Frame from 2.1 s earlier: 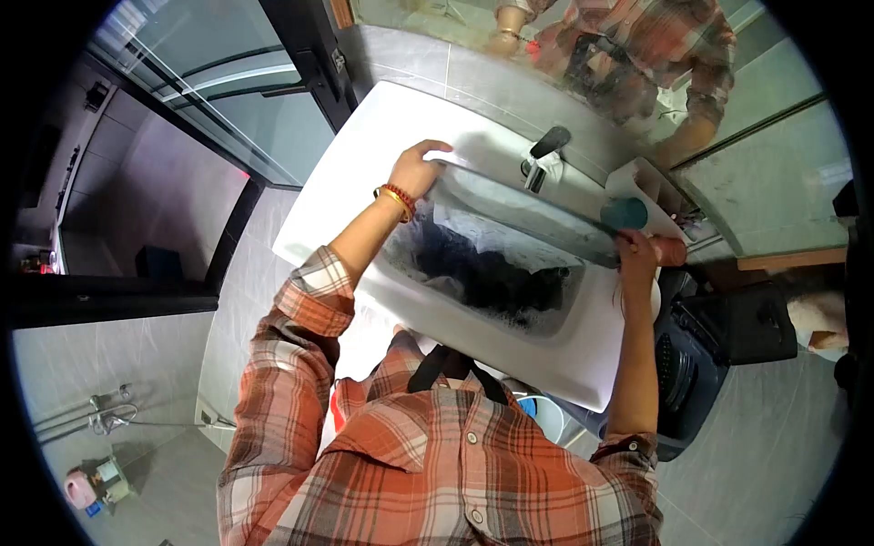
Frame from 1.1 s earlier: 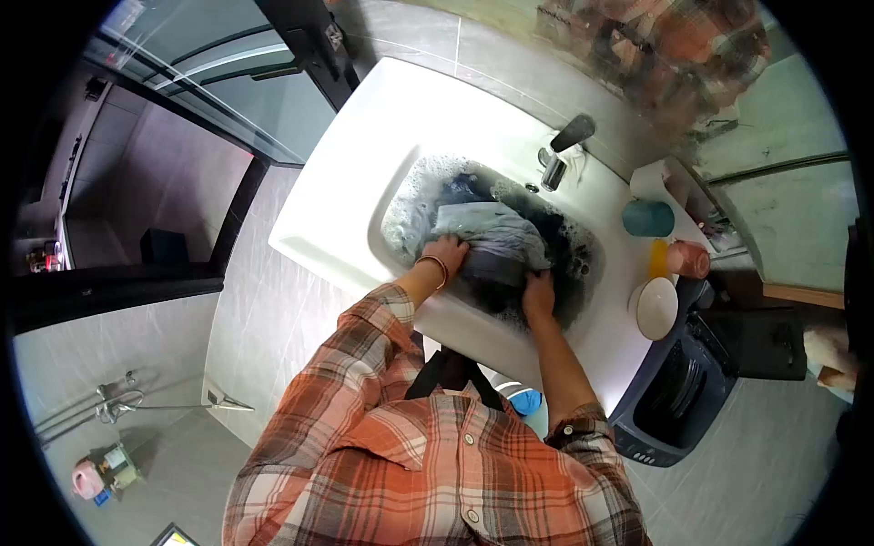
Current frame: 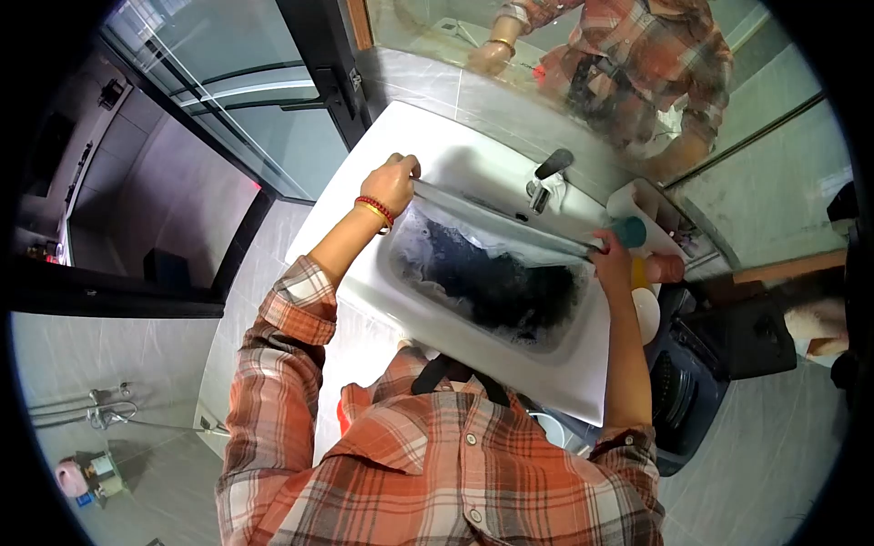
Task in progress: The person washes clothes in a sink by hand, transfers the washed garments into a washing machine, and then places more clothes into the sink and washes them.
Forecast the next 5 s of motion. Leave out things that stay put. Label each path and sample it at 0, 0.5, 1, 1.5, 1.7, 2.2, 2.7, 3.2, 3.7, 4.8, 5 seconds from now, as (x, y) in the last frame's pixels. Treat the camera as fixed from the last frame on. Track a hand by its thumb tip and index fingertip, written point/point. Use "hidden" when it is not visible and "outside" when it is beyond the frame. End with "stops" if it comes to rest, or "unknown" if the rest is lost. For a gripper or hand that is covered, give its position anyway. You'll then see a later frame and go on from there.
light gray underwear: (500, 229) (510, 223) (486, 282) (391, 216) (327, 187) (349, 205) (364, 193) (384, 154) (377, 173) (339, 201) (342, 207)
left hand: (405, 177)/(415, 175) (415, 184)/(425, 181) (419, 286)/(427, 271) (304, 234)/(310, 215) (261, 242)/(266, 226) (309, 254)/(302, 244) (333, 262)/(326, 242) (362, 121)/(364, 123) (310, 180)/(309, 182) (325, 262)/(324, 247) (320, 259)/(321, 248)
right hand: (589, 257)/(592, 237) (607, 228)/(607, 212) (573, 300)/(564, 292) (518, 161)/(505, 150) (450, 100)/(441, 89) (396, 120)/(399, 112) (535, 221)/(529, 218) (642, 325)/(640, 323) (626, 313)/(625, 312) (368, 215)/(370, 214) (356, 192)/(366, 194)

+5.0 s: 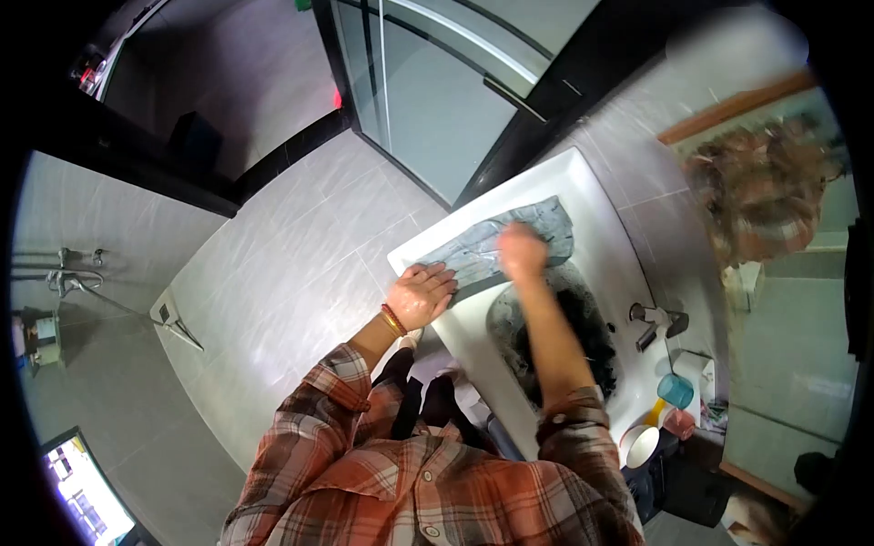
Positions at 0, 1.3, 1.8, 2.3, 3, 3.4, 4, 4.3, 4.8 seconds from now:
light gray underwear: (492, 246) (476, 246) (481, 245) (551, 299) (576, 365) (586, 367) (580, 362) (605, 386) (673, 373)
left hand: (446, 294)/(453, 283) (445, 293)/(454, 280) (457, 295)/(455, 260) (519, 285)/(526, 251) (602, 377)/(599, 358) (604, 350)/(609, 341) (627, 382)/(619, 373) (634, 373)/(631, 358) (662, 381)/(682, 362)
right hand: (507, 231)/(512, 238) (497, 231)/(506, 236) (517, 217)/(524, 219) (613, 309)/(598, 291) (614, 357)/(609, 365) (625, 376)/(607, 364) (617, 372)/(614, 357) (632, 365)/(620, 354) (641, 379)/(610, 362)

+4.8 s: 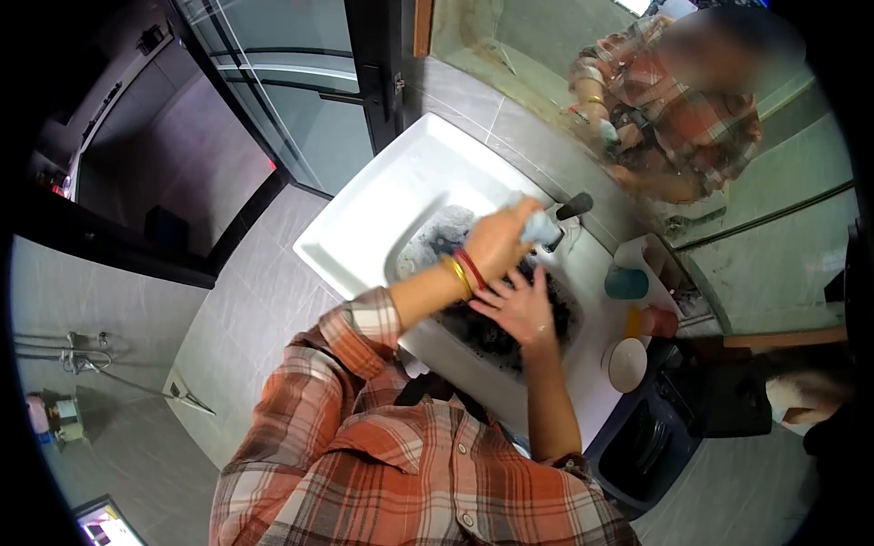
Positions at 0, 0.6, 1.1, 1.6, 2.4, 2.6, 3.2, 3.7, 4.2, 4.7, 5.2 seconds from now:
light gray underwear: (535, 227) (502, 282) (509, 273) (533, 311) (508, 289) (492, 299) (521, 296) (511, 313) (494, 306) (508, 301) (506, 292)
left hand: (530, 241)/(536, 209) (535, 311)/(530, 301) (509, 298)/(514, 256) (535, 366)/(547, 346) (488, 295)/(487, 267) (475, 293)/(473, 276) (546, 335)/(544, 319) (517, 298)/(514, 296) (482, 285)/(477, 283) (515, 277)/(505, 280) (479, 274)/(479, 267)
right hand: (538, 265)/(499, 263) (515, 273)/(512, 261) (555, 277)/(532, 259) (543, 282)/(533, 276) (522, 305)/(536, 295) (505, 318)/(518, 303) (531, 287)/(510, 276) (529, 296)/(516, 291) (520, 300)/(514, 303) (522, 289)/(505, 281) (534, 295)/(530, 286)

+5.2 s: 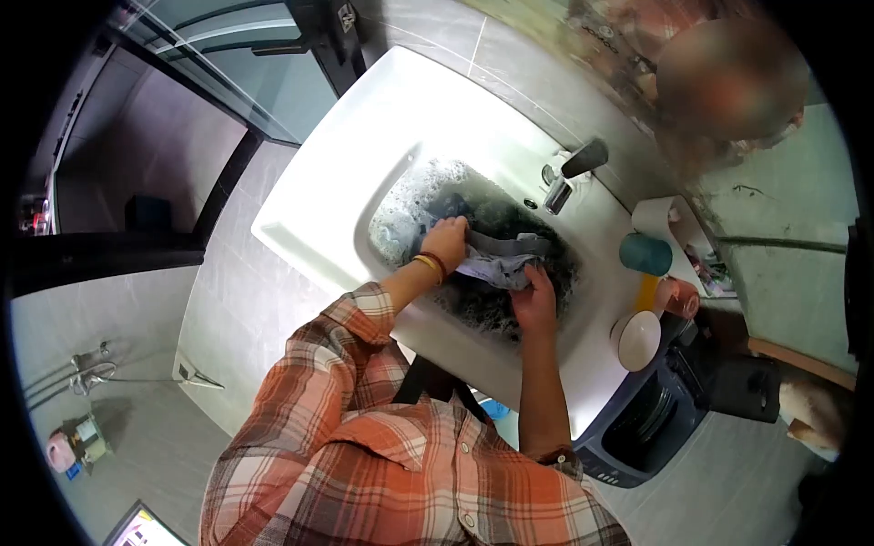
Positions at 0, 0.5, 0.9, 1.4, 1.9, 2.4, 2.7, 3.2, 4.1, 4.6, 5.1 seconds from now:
light gray underwear: (500, 259) (496, 266) (504, 263) (523, 267) (500, 278) (510, 280) (519, 281) (504, 264) (495, 279) (487, 280) (504, 279)
left hand: (466, 237)/(466, 228) (473, 232)/(471, 227) (487, 261)/(476, 250) (538, 295)/(506, 295) (516, 253)/(493, 252) (518, 332)/(507, 317) (530, 285)/(503, 284) (482, 258)/(484, 245) (481, 241)/(481, 231) (474, 273)/(479, 260) (537, 309)/(528, 299)
right hand: (534, 264)/(529, 251) (548, 290)/(547, 284) (502, 272)/(506, 277) (545, 267)/(528, 257) (533, 269)/(509, 259) (535, 261)/(501, 262) (525, 274)/(513, 268) (520, 272)/(518, 270) (523, 266)/(512, 264) (501, 281)/(516, 261) (528, 253)/(513, 251)

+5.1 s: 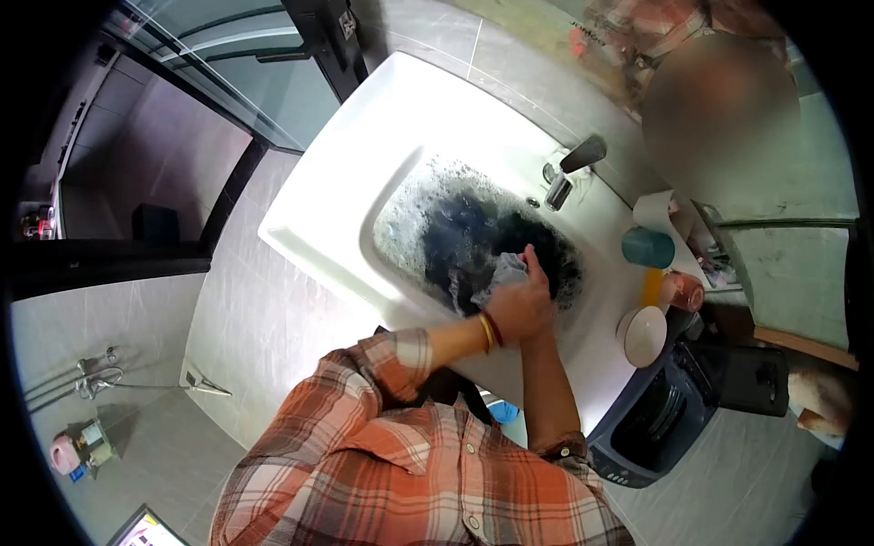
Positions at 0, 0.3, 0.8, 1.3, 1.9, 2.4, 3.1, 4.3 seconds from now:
light gray underwear: (507, 276) (501, 283) (454, 198) (459, 196) (468, 203) (460, 210) (488, 206) (484, 205)
left hand: (541, 305)/(531, 296) (520, 267)/(518, 244) (478, 200)/(469, 160) (446, 204)/(430, 154) (478, 243)/(479, 221) (449, 194)/(438, 176) (502, 246)/(513, 224) (507, 246)/(511, 217)
right hand: (531, 250)/(515, 248) (529, 248)/(513, 247) (436, 224)/(445, 202) (486, 248)/(490, 237) (476, 179)/(457, 180) (498, 189)/(495, 189) (504, 181)/(488, 173) (493, 195)/(475, 187)

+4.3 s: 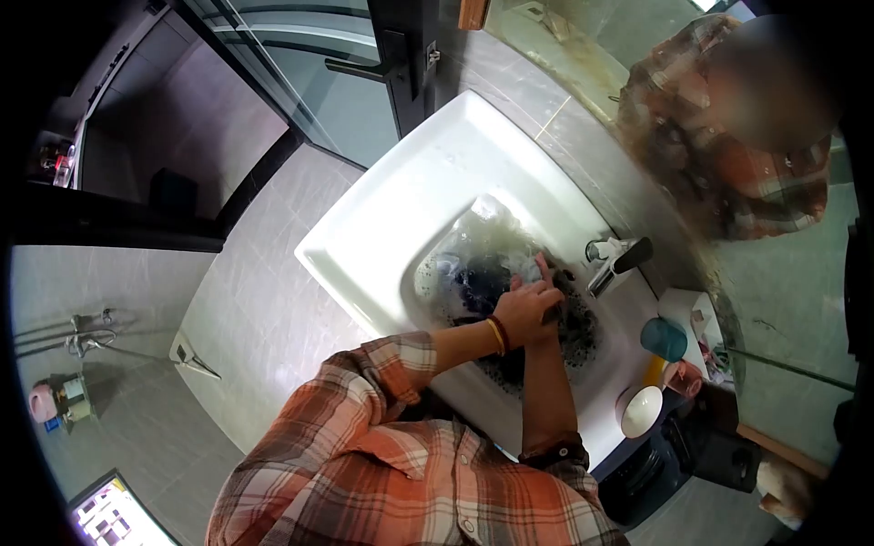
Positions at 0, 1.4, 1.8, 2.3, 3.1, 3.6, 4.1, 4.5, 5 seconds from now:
light gray underwear: (533, 280) (501, 267) (502, 275) (508, 286) (515, 300) (517, 287) (493, 287) (522, 303) (500, 314)
left hand: (548, 326)/(557, 300) (516, 249)/(507, 238) (468, 270)/(473, 256) (464, 262)/(464, 257) (493, 307)/(493, 289) (459, 247)/(462, 249) (477, 280)/(483, 263) (468, 287)/(475, 272) (499, 328)/(508, 298)
right hand: (542, 270)/(525, 256) (514, 276)/(531, 245) (533, 283)/(541, 272) (559, 292)/(557, 292) (558, 321)/(551, 304) (593, 318)/(592, 307) (504, 292)/(520, 283) (597, 304)/(592, 299) (524, 314)/(498, 315)

